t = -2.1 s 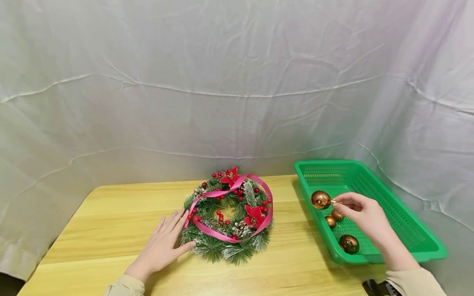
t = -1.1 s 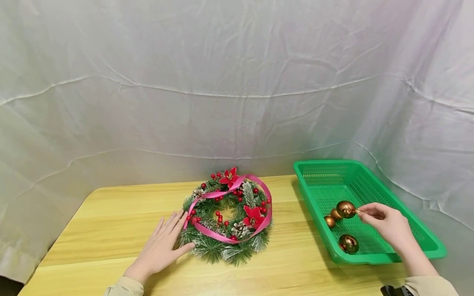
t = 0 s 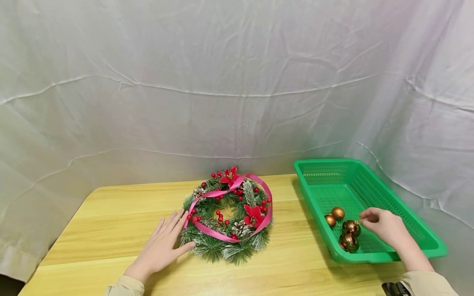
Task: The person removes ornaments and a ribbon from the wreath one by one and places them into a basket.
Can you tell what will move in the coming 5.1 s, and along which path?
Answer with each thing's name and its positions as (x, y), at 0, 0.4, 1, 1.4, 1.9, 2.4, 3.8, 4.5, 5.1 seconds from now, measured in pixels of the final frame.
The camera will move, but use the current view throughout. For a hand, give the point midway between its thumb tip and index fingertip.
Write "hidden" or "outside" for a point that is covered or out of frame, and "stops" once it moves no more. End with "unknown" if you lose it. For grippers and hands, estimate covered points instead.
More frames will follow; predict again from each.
large shiny bronze ball ornament: (351, 229) (356, 217) stops
pink satin ribbon: (256, 178) (256, 178) (256, 178) (256, 178) (256, 178) (256, 178) (257, 180) (247, 185) (240, 183)
right hand: (360, 219) (344, 209) (286, 212) (265, 221) (261, 225) (268, 213) (271, 196) (251, 181) (242, 179)

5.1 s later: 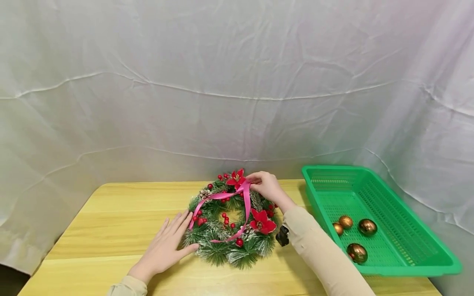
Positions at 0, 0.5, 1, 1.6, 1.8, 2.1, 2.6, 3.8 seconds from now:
pink satin ribbon: (247, 186) (242, 187) (241, 190) (248, 183) (252, 180) (261, 176) (278, 175) (313, 177)
right hand: (248, 182) (245, 185) (245, 189) (251, 180) (254, 176) (263, 170) (281, 168) (319, 165)

